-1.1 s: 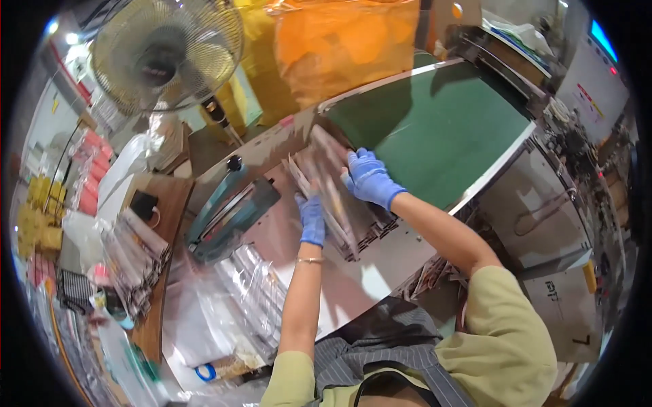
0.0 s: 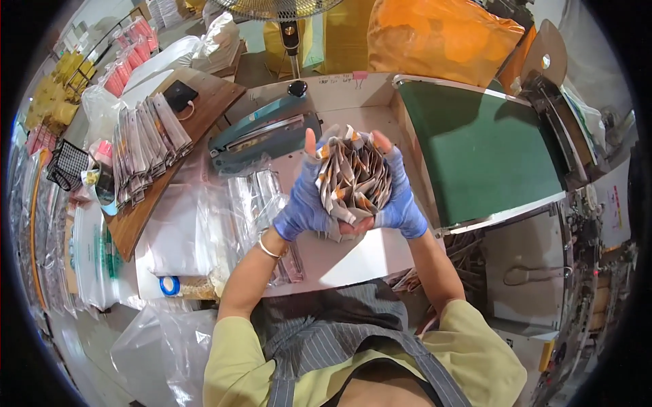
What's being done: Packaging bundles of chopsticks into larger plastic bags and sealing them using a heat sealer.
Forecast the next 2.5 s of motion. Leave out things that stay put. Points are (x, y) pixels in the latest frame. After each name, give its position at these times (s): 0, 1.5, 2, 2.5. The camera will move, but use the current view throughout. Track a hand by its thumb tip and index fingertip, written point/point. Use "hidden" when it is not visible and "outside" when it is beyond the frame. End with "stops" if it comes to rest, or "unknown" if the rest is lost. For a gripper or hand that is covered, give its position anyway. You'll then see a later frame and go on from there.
bundle of wrapped chopsticks: (352, 181) (348, 279) (323, 199) (317, 184)
clear plastic bag: (255, 216) (327, 234) (327, 206) (319, 167)
left hand: (356, 230)/(311, 128) (327, 269)/(344, 272) (292, 204)/(288, 183) (272, 135)/(265, 128)
right hand: (360, 229)/(377, 136) (355, 254)/(359, 232) (368, 215)/(357, 192) (399, 121)/(395, 119)

